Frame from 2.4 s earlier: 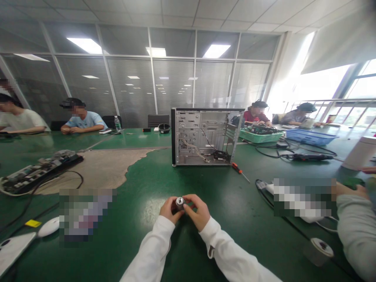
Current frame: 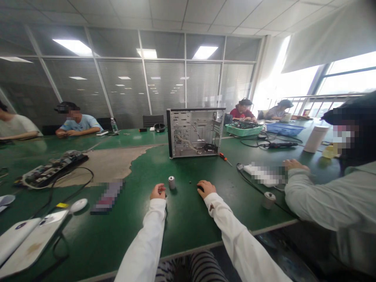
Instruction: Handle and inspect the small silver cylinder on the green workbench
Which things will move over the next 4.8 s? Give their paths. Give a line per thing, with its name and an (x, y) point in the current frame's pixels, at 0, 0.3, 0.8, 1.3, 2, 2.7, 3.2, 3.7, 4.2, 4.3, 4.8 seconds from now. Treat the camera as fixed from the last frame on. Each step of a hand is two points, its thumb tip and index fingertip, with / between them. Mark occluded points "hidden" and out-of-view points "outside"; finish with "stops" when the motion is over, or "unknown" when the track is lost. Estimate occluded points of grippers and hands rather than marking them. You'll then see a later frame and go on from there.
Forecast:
small silver cylinder: (172, 183) (172, 183) (171, 181) (171, 176) (173, 176) (250, 203) (266, 194) (257, 185) stops
tiny dark insert: (190, 183) (190, 183) (190, 183) (190, 183) (190, 183) (190, 183) (190, 183) hidden hidden hidden (273, 195)
left hand: (162, 192)/(164, 185) (165, 191)/(166, 184) (167, 184)/(169, 176) (165, 186)/(167, 178) (165, 183)/(166, 178) (167, 181)/(168, 176) stops
right hand: (199, 190)/(197, 186) (199, 189)/(197, 185) (195, 184)/(191, 176) (178, 181)/(173, 171) (173, 185)/(172, 173) (249, 208)/(255, 198) (263, 196)/(273, 191) (192, 184)/(186, 176) (242, 179)/(241, 176) (264, 183)/(266, 179) (269, 193)/(272, 193)

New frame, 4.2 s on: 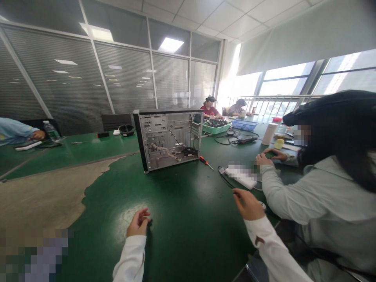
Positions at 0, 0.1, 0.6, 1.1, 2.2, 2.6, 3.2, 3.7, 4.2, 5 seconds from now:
small silver cylinder: (252, 205) (252, 205) (252, 205) (252, 205) (252, 205) (250, 201) (197, 196) (159, 211) (159, 211) (155, 210)
left hand: (147, 217)/(146, 210) (148, 216)/(147, 209) (147, 217)/(147, 210) (147, 217)/(146, 210) (147, 218)/(146, 210) (147, 218)/(146, 210) (147, 220)/(147, 211) (151, 222)/(150, 210) (161, 216)/(158, 203) (154, 216)/(154, 208)
right hand: (236, 197)/(233, 191) (256, 196)/(256, 191) (259, 204)/(261, 202) (262, 205)/(262, 203) (265, 207)/(261, 201) (250, 202)/(248, 192) (196, 201)/(194, 188) (162, 222)/(163, 195) (167, 219)/(161, 200) (165, 221)/(161, 202)

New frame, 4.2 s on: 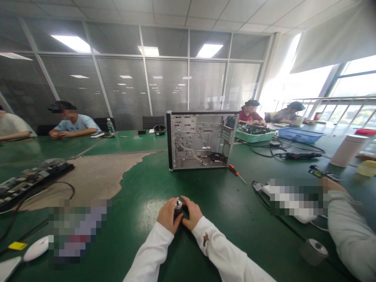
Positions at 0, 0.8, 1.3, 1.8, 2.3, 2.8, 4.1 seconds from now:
left hand: (180, 214)/(178, 199) (173, 211)/(174, 203) (175, 213)/(179, 206) (176, 214)/(180, 204) (173, 207)/(173, 204) (175, 208)/(176, 205) (172, 210)/(180, 212)
right hand: (185, 219)/(181, 197) (182, 220)/(181, 199) (179, 212)/(179, 200) (180, 213)/(181, 200) (181, 219)/(184, 196) (184, 221)/(178, 199) (178, 226)/(179, 200)

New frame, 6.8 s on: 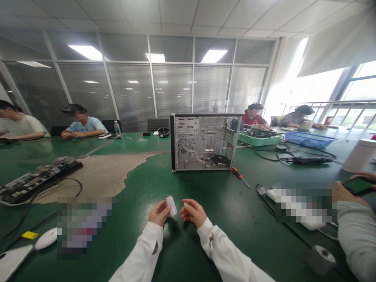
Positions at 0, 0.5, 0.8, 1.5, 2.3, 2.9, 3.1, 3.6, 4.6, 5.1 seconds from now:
small silver cylinder: (172, 206) (177, 212) (177, 214) (169, 208) (166, 208) (167, 207) (167, 207) (195, 226) (332, 266) (332, 266)
tiny dark insert: hidden hidden hidden (189, 206) (191, 209) (191, 209) (191, 209) (191, 209) (191, 209) (238, 222)
left hand: (170, 206)/(168, 201) (181, 222)/(177, 209) (181, 223)/(179, 210) (174, 215)/(170, 205) (161, 212)/(162, 200) (162, 210)/(162, 202) (162, 211)/(164, 203) (169, 221)/(175, 220) (171, 217)/(175, 217) (171, 217)/(174, 217)
right hand: (186, 204)/(183, 202) (182, 211)/(181, 205) (181, 213)/(178, 210) (190, 207)/(188, 207) (205, 204)/(200, 201) (204, 203)/(199, 197) (191, 212)/(187, 202) (194, 237)/(193, 216) (252, 255)/(246, 236) (198, 220)/(190, 220)

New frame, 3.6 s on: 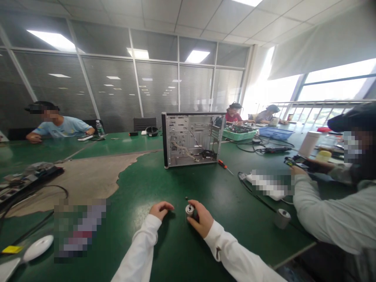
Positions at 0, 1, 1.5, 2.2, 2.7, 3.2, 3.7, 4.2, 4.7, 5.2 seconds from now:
small silver cylinder: (281, 219) (281, 219) (281, 219) (281, 219) (281, 219) (279, 215) (252, 198) (178, 201) (174, 201) (175, 205)
small silver cylinder: (191, 211) (289, 220) stops
tiny dark insert: (186, 198) (186, 198) (226, 203) (294, 211) (293, 214) hidden hidden hidden hidden hidden
left hand: (167, 212)/(173, 210) (169, 208)/(172, 207) (169, 207)/(172, 207) (169, 208)/(172, 208) (169, 208)/(172, 208) (169, 208)/(172, 208) (169, 208)/(172, 208) (167, 209)/(168, 196) (174, 209)/(173, 199) (175, 211)/(174, 201)
right hand: (191, 219)/(189, 202) (237, 224)/(232, 211) (193, 206)/(187, 208) (295, 216)/(294, 209) (295, 216)/(296, 215) (278, 217)/(274, 204) (250, 205)/(246, 195) (177, 213)/(178, 188) (180, 212)/(174, 194) (180, 217)/(176, 194)

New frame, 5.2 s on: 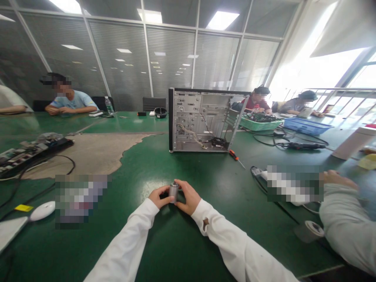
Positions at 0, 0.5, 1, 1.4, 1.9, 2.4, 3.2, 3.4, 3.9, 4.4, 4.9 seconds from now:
left hand: (173, 198)/(174, 188) (169, 189)/(174, 185) (172, 198)/(175, 188) (175, 199)/(176, 188) (174, 194)/(175, 185) (171, 189)/(164, 186) (175, 200)/(172, 191) (176, 200)/(175, 189) (175, 199)/(174, 188) (179, 203)/(178, 192) (181, 207)/(181, 194)
right hand: (178, 205)/(176, 181) (172, 210)/(174, 190) (178, 191)/(175, 194) (180, 187)/(174, 198) (179, 187)/(175, 194) (182, 187)/(182, 185) (178, 201)/(175, 186) (179, 200)/(176, 185) (181, 197)/(178, 183) (180, 196)/(175, 189) (183, 191)/(180, 189)

